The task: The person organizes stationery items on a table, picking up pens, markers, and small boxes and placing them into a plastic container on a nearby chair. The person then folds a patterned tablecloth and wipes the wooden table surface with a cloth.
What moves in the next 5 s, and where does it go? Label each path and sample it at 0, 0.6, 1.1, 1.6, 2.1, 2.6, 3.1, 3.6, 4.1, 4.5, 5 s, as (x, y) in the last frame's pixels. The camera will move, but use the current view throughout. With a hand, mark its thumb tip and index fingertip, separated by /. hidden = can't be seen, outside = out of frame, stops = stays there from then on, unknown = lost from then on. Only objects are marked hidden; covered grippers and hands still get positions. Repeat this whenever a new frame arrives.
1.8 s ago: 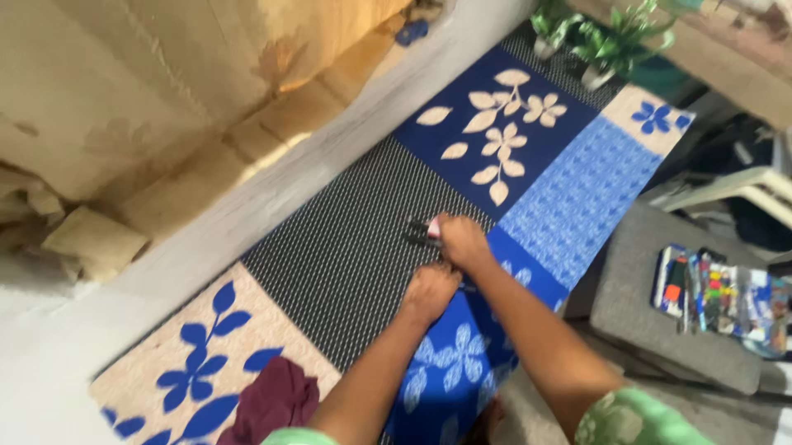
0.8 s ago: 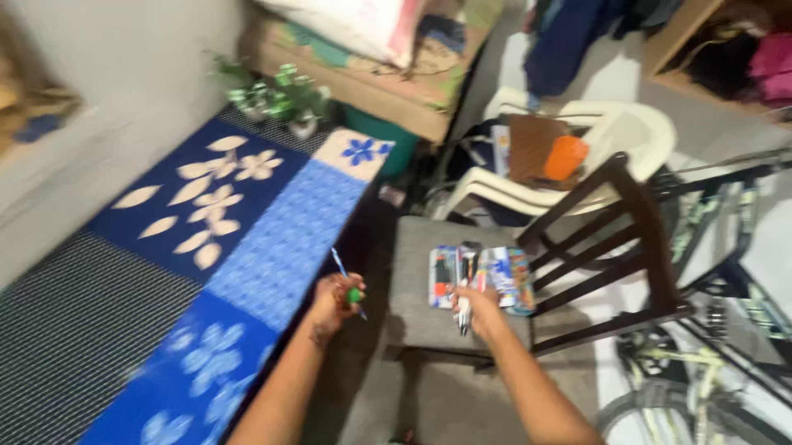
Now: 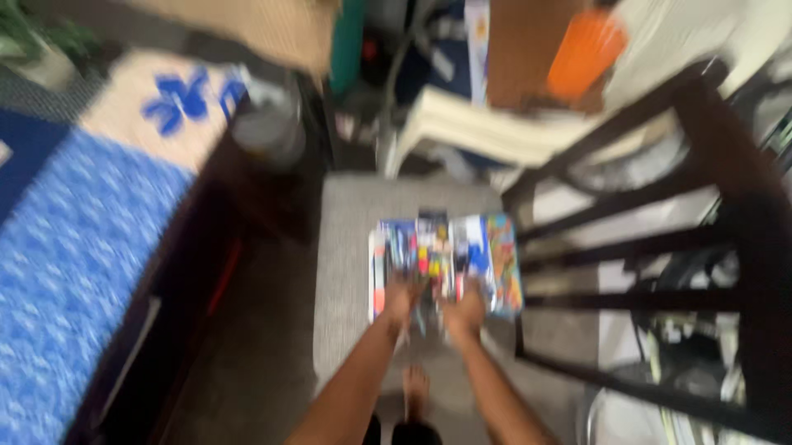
bunch of pens and markers: (455, 282) (450, 256) (449, 249) (428, 288) stops
blue pen with small green item: (413, 297) (421, 251) (416, 250) hidden hidden hidden hidden hidden hidden hidden hidden
left hand: (424, 276)/(416, 270) (424, 254)/(413, 236) (416, 263)/(404, 229) (319, 237)/(329, 160) outside outside outside outside outside outside outside
right hand: (434, 289)/(465, 276) (446, 269)/(458, 246) (443, 276)/(448, 246) (366, 223)/(375, 161) outside outside outside outside outside/(10, 437) outside (11, 260)/(14, 222)

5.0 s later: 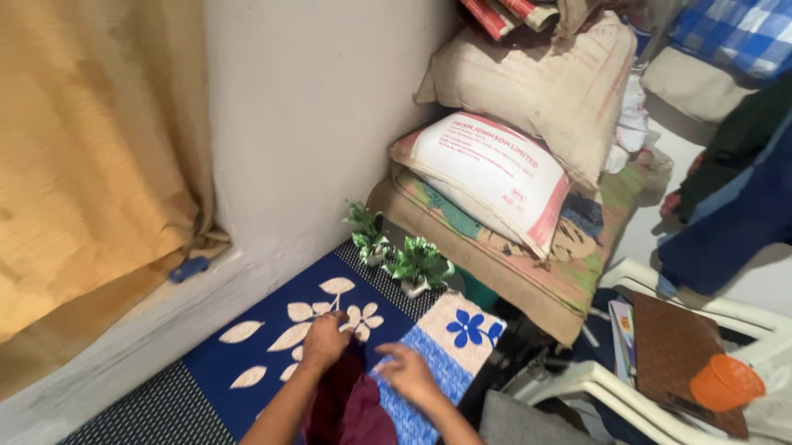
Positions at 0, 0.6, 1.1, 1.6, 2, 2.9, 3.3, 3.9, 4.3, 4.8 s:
small potted plant with narrow leaves: (368, 235) (375, 223) (379, 227) (502, 354) outside outside outside outside stops
small potted plant with broad leaves: (418, 266) (424, 262) (428, 280) outside outside outside outside outside stops
left hand: (349, 328)/(344, 317) (379, 268)/(356, 247) (386, 266)/(373, 262) (503, 409)/(493, 396) outside outside outside outside/(638, 440) (603, 441)/(651, 422) outside/(335, 443)
right hand: (378, 372)/(379, 348) (407, 296)/(436, 278) (418, 301)/(430, 292) outside outside outside outside outside outside outside

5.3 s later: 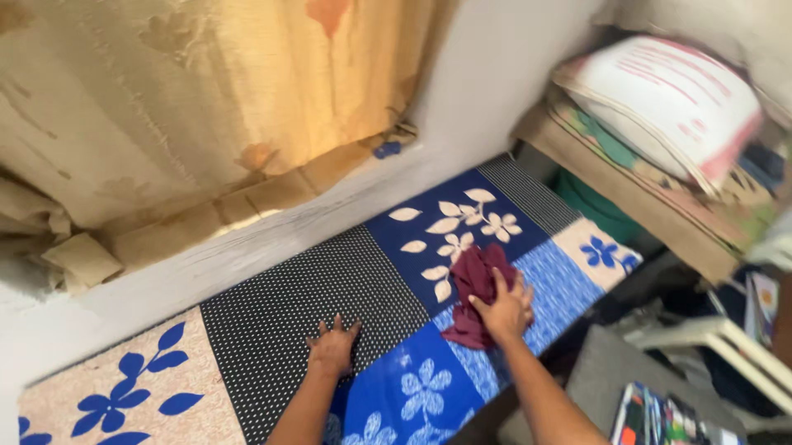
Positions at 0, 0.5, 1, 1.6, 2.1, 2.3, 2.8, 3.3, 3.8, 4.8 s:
maroon cloth: (478, 292) (334, 314) (469, 310) (315, 439) outside outside outside outside outside (397, 392)
blue patterned tablecloth: (359, 315) (359, 315) (359, 315) (368, 313) (368, 304) (364, 307) (343, 312) (386, 291) (381, 278) (402, 289)
wooden table: (359, 321) (359, 321) (359, 321) (359, 321) (359, 321) (359, 321) (359, 321) (359, 321) (359, 321) (315, 379)
left hand: (347, 364)/(360, 322) (308, 361)/(300, 298) (249, 396)/(242, 337) (116, 411)/(116, 411) (211, 365)/(222, 367) (261, 425)/(274, 423) (156, 308)/(210, 327) (352, 331)/(365, 338) (358, 271)/(364, 273) (116, 430)/outside
right hand: (471, 302)/(497, 272) (367, 340)/(341, 319) (467, 345)/(472, 306) outside/(336, 412) outside (323, 429)/(323, 427) (245, 414)/(270, 389) outside (413, 313)/(392, 316) (399, 320)/(413, 325)

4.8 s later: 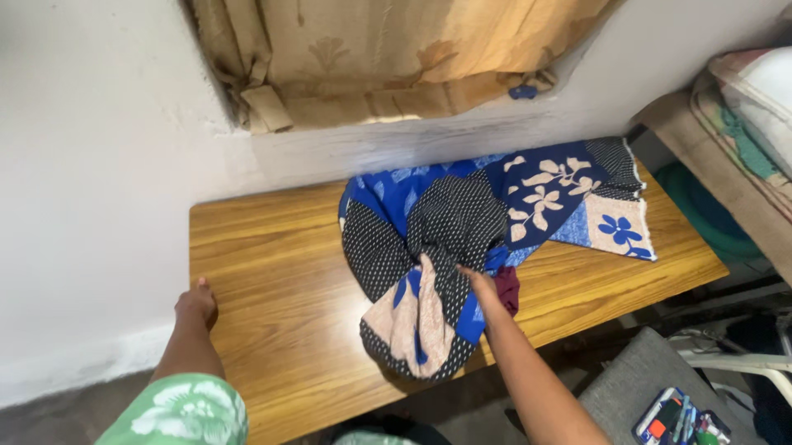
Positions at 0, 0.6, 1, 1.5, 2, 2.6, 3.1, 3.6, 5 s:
blue patterned tablecloth: (452, 247) (464, 237) (677, 97) (558, 235) (535, 218) (532, 239) (537, 229) (537, 229) (754, 87)
wooden table: (359, 297) (369, 290) (397, 251) (397, 251) (397, 251) (423, 256) (412, 266) (421, 264) (602, 217)
left hand: (202, 275)/(196, 300) (214, 309)/(172, 323) (487, 226)/(441, 161) (587, 226)/(548, 184) (542, 213)/(527, 194) (528, 220)/(526, 214) (527, 216)/(524, 202) (520, 226)/(518, 209) (760, 62)/outside
right hand: (459, 266)/(465, 276) (493, 219)/(484, 224) outside/(784, 42) (649, 213)/(612, 212) (626, 284)/(618, 290) (668, 259)/(678, 263) (666, 244)/(679, 251) (665, 239)/(672, 253) outside

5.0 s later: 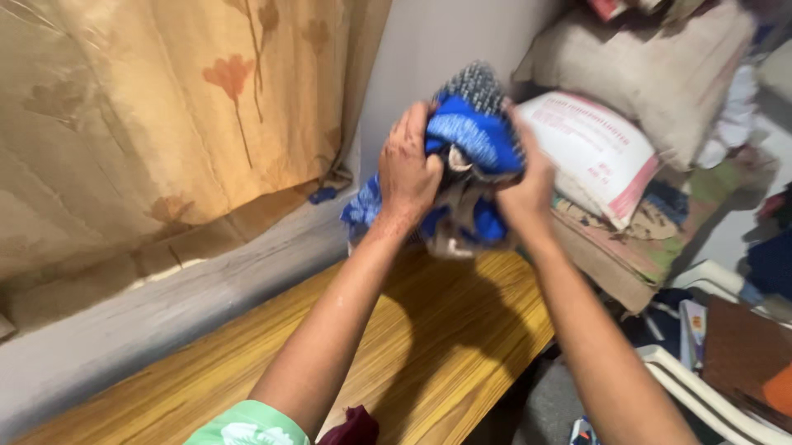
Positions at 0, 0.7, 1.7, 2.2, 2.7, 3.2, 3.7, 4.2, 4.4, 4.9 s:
blue patterned tablecloth: (458, 161) (471, 266) (458, 334) outside outside hidden outside outside outside outside
left hand: (425, 156)/(433, 109) (371, 158)/(385, 148) (438, 254)/(412, 244) (773, 408)/(750, 380) outside outside outside outside outside outside
right hand: (488, 166)/(511, 113) (655, 227)/(657, 178) (603, 430)/(626, 370) outside unknown

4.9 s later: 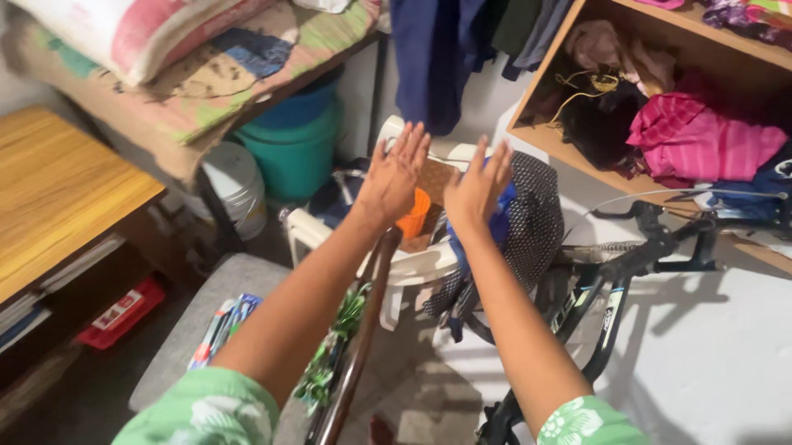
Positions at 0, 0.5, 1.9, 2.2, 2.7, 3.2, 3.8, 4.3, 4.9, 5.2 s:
wooden table: (62, 204) (62, 204) (62, 204) outside outside outside outside outside outside outside
left hand: (404, 179)/(424, 132) outside outside outside outside outside outside outside outside outside
right hand: (456, 172)/(486, 139) (72, 161)/(95, 124) outside outside outside outside outside outside/(41, 267) (92, 219)/(123, 216) (126, 192)/(143, 192)

